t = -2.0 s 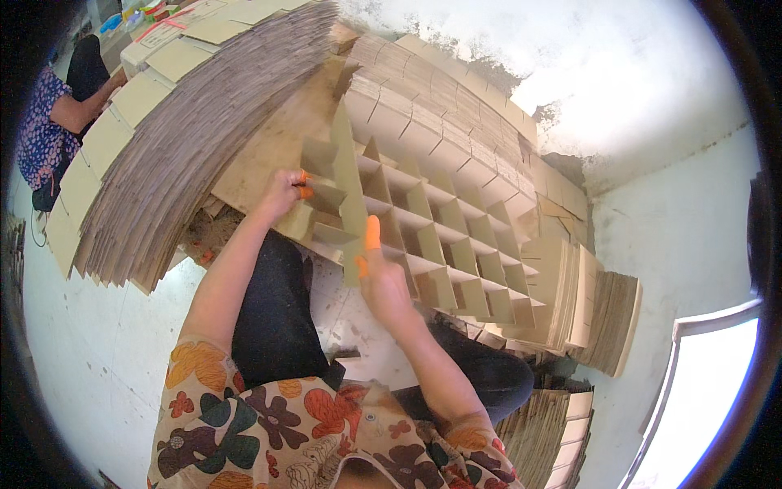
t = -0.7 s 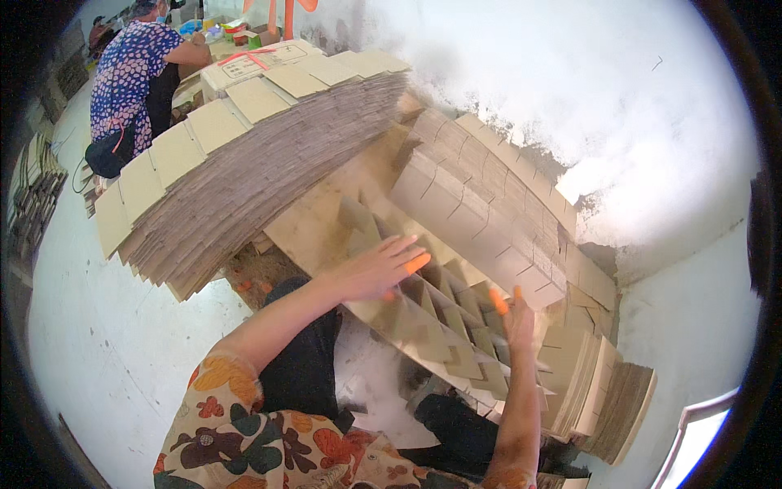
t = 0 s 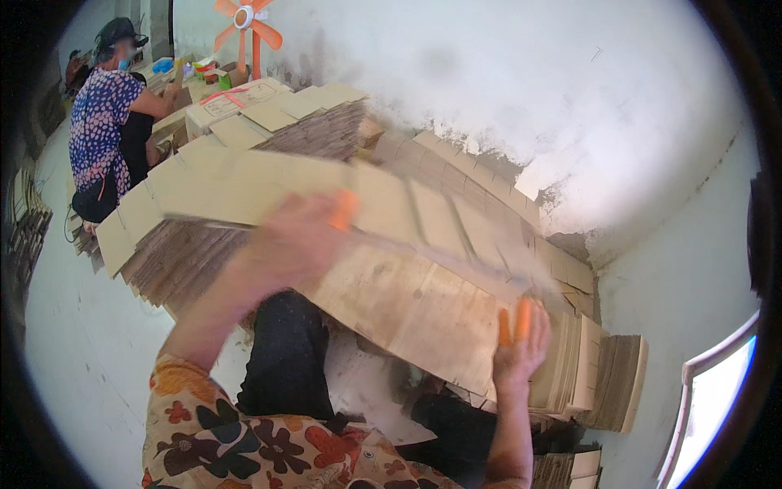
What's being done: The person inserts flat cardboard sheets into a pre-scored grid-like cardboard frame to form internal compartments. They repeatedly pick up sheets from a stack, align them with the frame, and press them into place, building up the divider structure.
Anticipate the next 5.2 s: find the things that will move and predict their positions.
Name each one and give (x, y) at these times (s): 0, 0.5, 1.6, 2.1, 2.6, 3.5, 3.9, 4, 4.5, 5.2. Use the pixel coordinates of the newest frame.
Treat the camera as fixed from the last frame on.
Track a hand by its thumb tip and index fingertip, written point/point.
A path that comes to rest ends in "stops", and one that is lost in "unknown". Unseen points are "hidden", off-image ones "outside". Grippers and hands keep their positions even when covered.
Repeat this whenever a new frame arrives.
cardboard divider grid: (360, 214) (204, 144) hidden hidden hidden hidden hidden hidden hidden hidden
short slotted cardboard sheet: hidden (533, 358) (534, 359) (545, 355) (559, 294) (558, 285) (556, 285) (556, 283) (550, 283) (523, 283)
long slotted cardboard strip: hidden hidden hidden hidden (454, 243) (447, 245) (449, 248) (452, 250) (440, 262) (456, 303)
left hand: (329, 232)/(342, 211) (185, 181)/(188, 160) (343, 260)/(348, 245) (385, 285)/(389, 271) (485, 264)/(494, 248) (487, 258)/(491, 259) (488, 261)/(493, 259) (492, 264)/(496, 263) (481, 284)/(480, 280) (492, 330)/(500, 321)
right hand: (508, 316)/(524, 301) (550, 364)/(553, 360) (546, 376)/(557, 377) (557, 372)/(562, 375) (552, 331)/(569, 323) (547, 322)/(567, 313) (544, 323)/(564, 314) (544, 321)/(564, 313) (539, 322)/(558, 311) (510, 338)/(532, 314)

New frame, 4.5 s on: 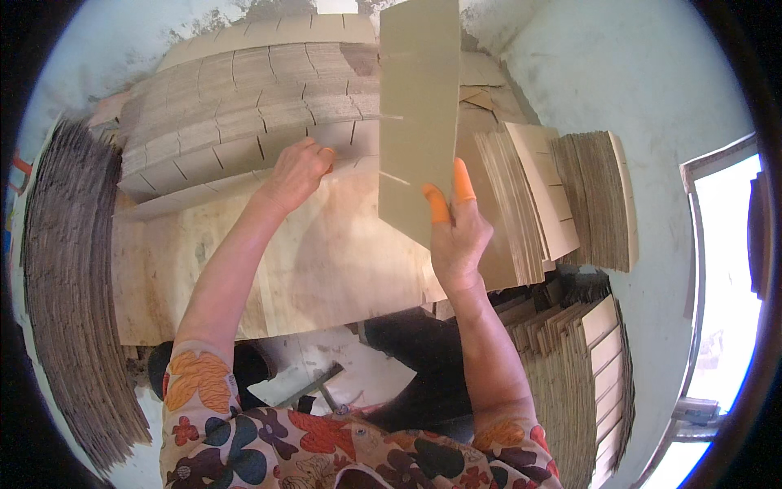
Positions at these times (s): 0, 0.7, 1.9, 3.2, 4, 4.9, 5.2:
short slotted cardboard sheet: (419, 120) (382, 135) (382, 129) (383, 154) (389, 176) (401, 246) (401, 246)
long slotted cardboard strip: (250, 189) (284, 248) (323, 254) (321, 271) (331, 295) (324, 316) (324, 316)
long slotted cardboard strip: hidden (245, 164) (246, 188) (305, 213) (309, 234) (275, 246) (275, 246)
long slotted cardboard strip: hidden hidden (232, 157) (264, 162) (267, 191) (255, 209) (255, 209)
left hand: (326, 170)/(320, 167) (365, 243)/(369, 223) (324, 162)/(335, 154) (322, 125)/(327, 120) (324, 160)/(319, 153) (267, 226)/(256, 195) (261, 316)/(247, 284)
right hand: (433, 193)/(458, 161) (407, 226)/(419, 177) (411, 237)/(422, 176) (407, 253)/(417, 199) (441, 272)/(428, 216) (486, 233)/(509, 213) (476, 231)/(490, 218)

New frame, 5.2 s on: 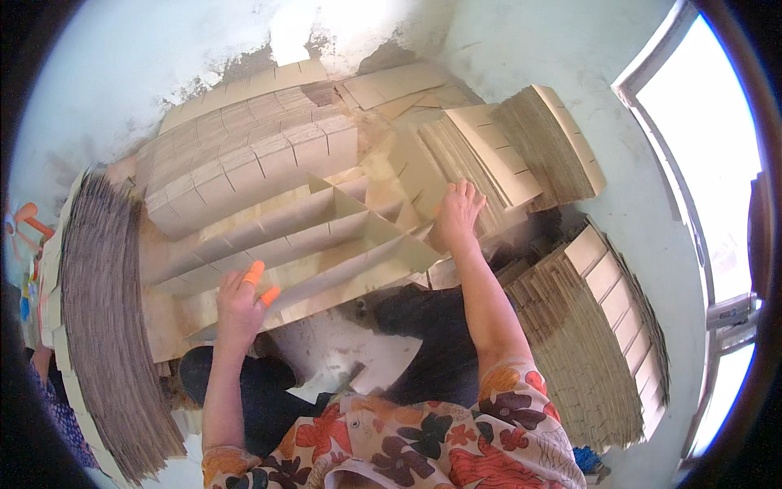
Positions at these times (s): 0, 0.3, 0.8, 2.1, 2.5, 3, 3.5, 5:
long slotted cardboard strip: (318, 287) (308, 287) (291, 293) (287, 296) (285, 300) (285, 300) (285, 300) (292, 300)
long slotted cardboard strip: (287, 249) (287, 249) (287, 249) (287, 249) (268, 261) (266, 267) (273, 263) (273, 263)
long slotted cardboard strip: (263, 229) (263, 229) (263, 229) (263, 229) (263, 229) (263, 229) (254, 236) (248, 237)
short slotted cardboard sheet: hidden (431, 168) (405, 177) (347, 193) (340, 227) (332, 225) (329, 224) (335, 230)
left hand: (273, 292)/(259, 264) (281, 299)/(277, 279) (273, 293)/(272, 278) (301, 288)/(298, 275) (279, 254)/(279, 245) (283, 256)/(281, 246) (255, 227)/(254, 224) (326, 276)/(325, 269)
right hand: (444, 204)/(453, 189) (456, 191)/(462, 182) (441, 183)/(454, 180) (391, 209)/(383, 189) (369, 234)/(362, 217) (360, 233)/(357, 219) (360, 228)/(362, 225) (370, 235)/(369, 230)

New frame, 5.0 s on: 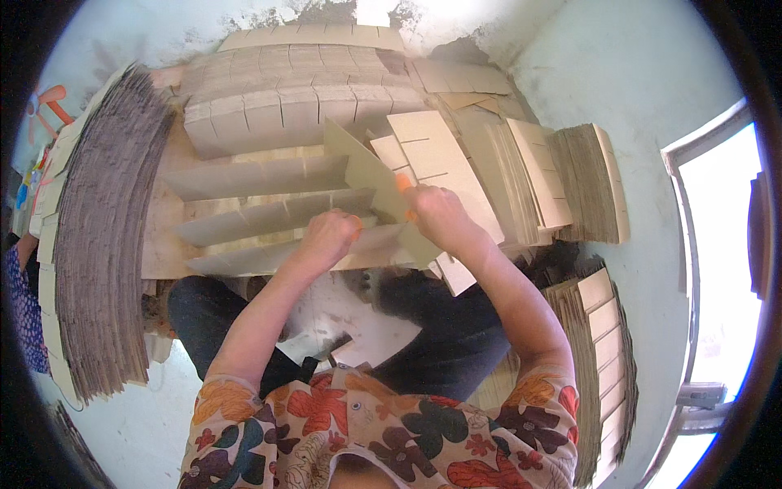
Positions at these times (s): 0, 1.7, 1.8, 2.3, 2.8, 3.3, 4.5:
long slotted cardboard strip: (312, 251) (302, 253) (300, 254) stops
short slotted cardboard sheet: (445, 171) (377, 177) (366, 180) (360, 184) (341, 198) (338, 208) (338, 208)
short slotted cardboard sheet: hidden hidden hidden (435, 201) (435, 201) (429, 206) (301, 198)
left hand: (355, 236)/(355, 229) (320, 253)/(318, 241) (320, 252)/(318, 242) (319, 248)/(319, 243) (316, 243)/(314, 244) (322, 250)/(320, 236) (293, 253)/(292, 250)
right hand: (414, 209)/(414, 203) (406, 188)/(415, 165) (398, 190)/(405, 163) (374, 191)/(378, 176) (355, 201)/(362, 201) (423, 180)/(433, 168) (335, 189)/(341, 156)

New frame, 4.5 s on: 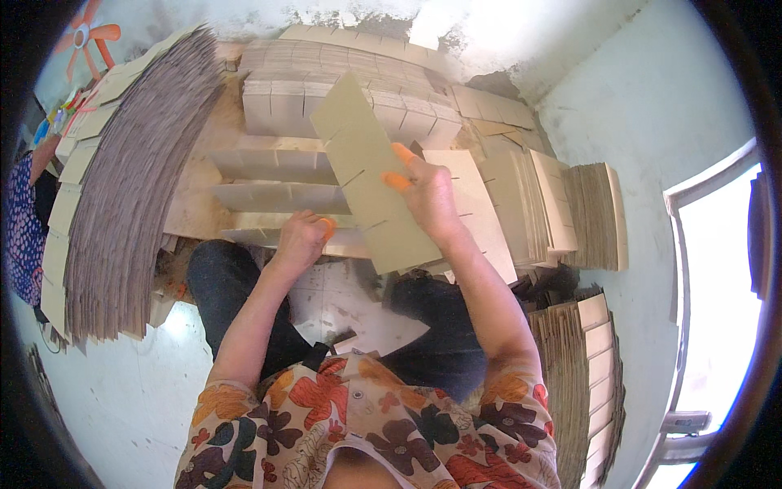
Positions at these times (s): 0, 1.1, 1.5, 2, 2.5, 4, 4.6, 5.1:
long slotted cardboard strip: (328, 237) (329, 235) (331, 235) (332, 236) (307, 235) (319, 234) (329, 234) (331, 233)
short slotted cardboard sheet: (367, 174) (338, 198) stops
short slotted cardboard sheet: (477, 208) (464, 214) (471, 223) (507, 188) (324, 172) (293, 199) stops
short slotted cardboard sheet: hidden hidden hidden (459, 216) (459, 216) (459, 216) (475, 222) (480, 188)
left hand: (329, 233)/(328, 230) (331, 233)/(330, 217) (326, 232)/(324, 216) (312, 230)/(307, 211) (282, 232)/(282, 226) (284, 228)/(288, 205) (293, 239)/(300, 201) (283, 232)/(282, 197)
right hand: (387, 176)/(397, 150) (450, 198)/(470, 181) (484, 231)/(501, 225) (533, 195)/(534, 194) (347, 171)/(357, 144) (344, 192)/(350, 176) (493, 227)/(505, 230) (509, 189)/(507, 192)

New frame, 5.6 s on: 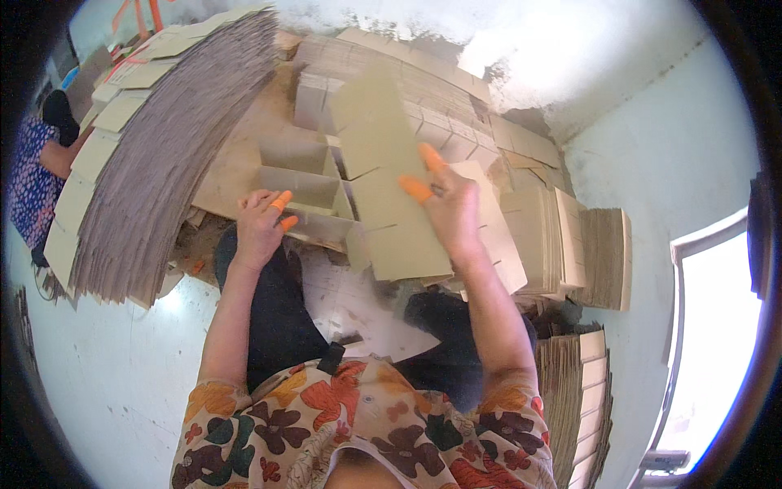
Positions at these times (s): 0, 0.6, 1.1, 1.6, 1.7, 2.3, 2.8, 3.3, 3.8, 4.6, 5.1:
long slotted cardboard strip: (336, 230) (302, 229) (301, 227) hidden hidden hidden hidden hidden hidden hidden hidden
short slotted cardboard sheet: (385, 177) (302, 159) (292, 177) (294, 190) (293, 192) (293, 191) (311, 180) hidden hidden hidden hidden
short slotted cardboard sheet: (495, 226) (495, 226) (495, 226) (495, 226) (495, 226) (495, 226) (495, 226) (479, 221) (546, 211) (568, 219) (483, 160)
cardboard divider grid: hidden hidden hidden (369, 200) (370, 202) (362, 207) (370, 200) (381, 211) (391, 210) (115, 77) (107, 103)
left hand: (289, 221)/(286, 196) (290, 218)/(289, 210) (291, 217)/(291, 210) (293, 215)/(293, 206) (292, 215)/(292, 206) (292, 218)/(293, 209) (308, 244)/(325, 195) (338, 198)/(362, 161) (335, 192)/(343, 183) (121, 105)/(117, 80) (295, 158)/(289, 142)
right hand: (405, 184)/(421, 169) (328, 156)/(339, 122) (312, 172)/(319, 162) (294, 176)/(304, 172) (291, 179)/(304, 172) (313, 237)/(315, 229) (389, 172)/(410, 167) (447, 197)/(469, 178) (562, 221)/(569, 232) (579, 228)/(569, 241) (508, 188)/(504, 192)

